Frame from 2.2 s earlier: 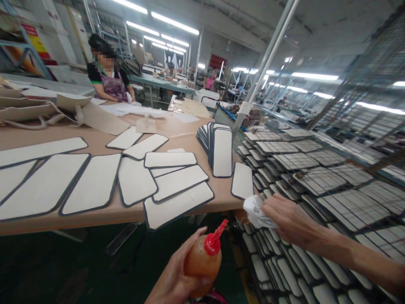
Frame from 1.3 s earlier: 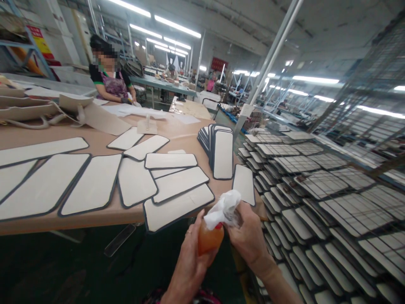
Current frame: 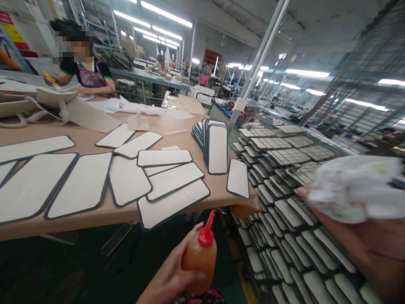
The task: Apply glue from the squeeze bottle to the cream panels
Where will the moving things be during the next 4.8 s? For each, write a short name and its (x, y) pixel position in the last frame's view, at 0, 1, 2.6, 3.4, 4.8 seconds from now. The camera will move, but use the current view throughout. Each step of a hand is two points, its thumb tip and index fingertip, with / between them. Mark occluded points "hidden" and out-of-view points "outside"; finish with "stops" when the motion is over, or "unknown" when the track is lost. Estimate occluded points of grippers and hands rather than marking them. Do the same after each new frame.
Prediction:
amber glue squeeze bottle with red nozzle: (201, 260) (208, 251) (211, 270) (198, 243) (186, 232)
crumpled white rag: hidden (215, 202) (233, 192) (230, 198) (231, 199)
left hand: (205, 279)/(205, 228) (215, 268)/(210, 219) outside/(222, 234) (205, 254)/(196, 213) (196, 238)/(178, 209)

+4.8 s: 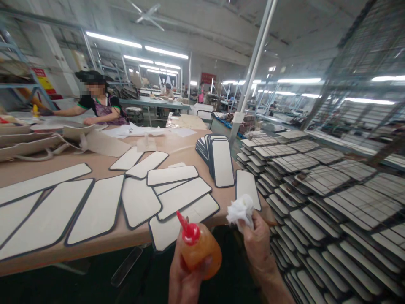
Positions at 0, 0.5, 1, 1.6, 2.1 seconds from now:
amber glue squeeze bottle with red nozzle: (200, 250) (217, 267) (216, 264) (212, 260) (218, 265)
crumpled white rag: (241, 211) (253, 213) (217, 220) (216, 224) (238, 220)
left hand: (211, 255)/(190, 226) (221, 291)/(220, 238) (226, 278)/(218, 239) (220, 269)/(210, 230) (218, 272)/(214, 238)
right hand: (236, 217)/(236, 207) (252, 221)/(247, 204) (214, 231)/(215, 226) (218, 237)/(218, 231) (240, 227)/(237, 215)

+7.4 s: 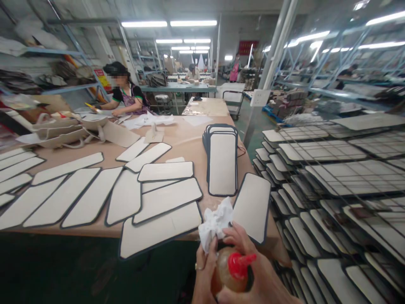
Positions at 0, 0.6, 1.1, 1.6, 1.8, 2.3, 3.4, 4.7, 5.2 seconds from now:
amber glue squeeze bottle with red nozzle: (230, 269) (216, 246) (204, 236) (203, 233) (204, 233) (227, 217) (208, 224) (220, 214) (214, 201)
crumpled white rag: (216, 222) (210, 211) (211, 207) (211, 206) (206, 205) (183, 200) (199, 221) (189, 236) (212, 216)
left hand: (224, 273)/(213, 240) (221, 260)/(207, 224) (215, 258)/(203, 216) (210, 283)/(200, 216) (205, 274)/(199, 215) (164, 220)/(171, 198) (194, 217)/(195, 211) (185, 222)/(185, 212) (207, 214)/(206, 201)
right hand: (224, 291)/(234, 222) (213, 256)/(217, 232) (204, 248)/(209, 230) (202, 250)/(208, 216) (204, 255)/(207, 215) (234, 232)/(235, 203) (206, 233)/(203, 207) (224, 220)/(230, 198) unknown

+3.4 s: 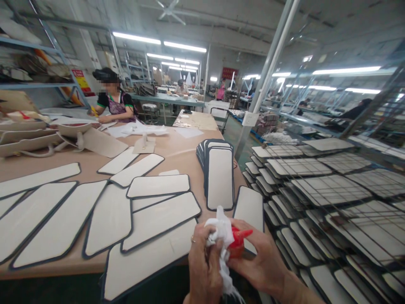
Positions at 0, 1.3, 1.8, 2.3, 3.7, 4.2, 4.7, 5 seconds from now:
amber glue squeeze bottle with red nozzle: (234, 243) (236, 231) (221, 219) (222, 219) (222, 222) stops
crumpled white rag: (221, 241) (201, 258) (219, 233) (228, 226) (224, 222) (225, 228) (224, 230) (223, 232)
left hand: (215, 236)/(215, 229) (196, 242)/(193, 231) (214, 231)/(210, 217) (222, 216)/(224, 209) (220, 213)/(217, 210) (223, 226)/(218, 215) (223, 232)/(223, 216) (222, 226)/(221, 217)
right hand: (228, 253)/(223, 224) (239, 237)/(240, 213) unknown

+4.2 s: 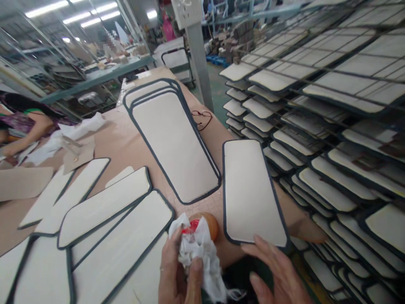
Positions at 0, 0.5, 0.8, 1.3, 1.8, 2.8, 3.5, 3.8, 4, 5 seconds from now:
amber glue squeeze bottle with red nozzle: (202, 227) (201, 232) (200, 234) (198, 239) (198, 239) (198, 239) (190, 246) (192, 238) (199, 219) (206, 222)
crumpled white rag: (199, 253) (198, 262) (197, 265) outside outside (216, 296) (218, 290) (228, 264) (227, 252) (215, 286)
left hand: (192, 254)/(180, 232) (198, 263)/(189, 232) (193, 253)/(189, 231) (109, 290)/(119, 272) outside/(212, 296) (205, 282)/(205, 256) (214, 293)/(215, 259) (218, 260)/(214, 235) (218, 249)/(214, 229) (197, 277)/(196, 247)

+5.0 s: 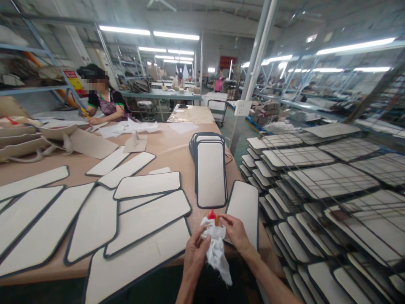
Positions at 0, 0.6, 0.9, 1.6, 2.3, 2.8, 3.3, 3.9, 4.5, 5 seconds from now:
amber glue squeeze bottle with red nozzle: (215, 220) (206, 223) (207, 219) (212, 222) (211, 224) (207, 225) (210, 224) (208, 231) stops
crumpled white rag: (216, 246) (218, 246) (210, 247) (217, 247) (218, 253) (219, 255) (218, 241) (229, 230) (258, 200) (212, 260)
left hand: (210, 235)/(209, 227) (215, 242)/(219, 231) (208, 238)/(207, 228) (213, 245)/(214, 233) (213, 242)/(214, 232) (211, 241)/(211, 231) (212, 240)/(215, 228) (212, 257)/(216, 228) (198, 244)/(201, 220) (198, 238)/(196, 226)
right hand: (219, 217)/(217, 217) (215, 218)/(214, 212) (210, 215)/(209, 216) (216, 216)/(210, 216) (224, 203)/(224, 195) (225, 243)/(224, 228) (222, 244)/(216, 237) (239, 229)/(234, 229) (268, 208)/(267, 202) (223, 267)/(221, 255)

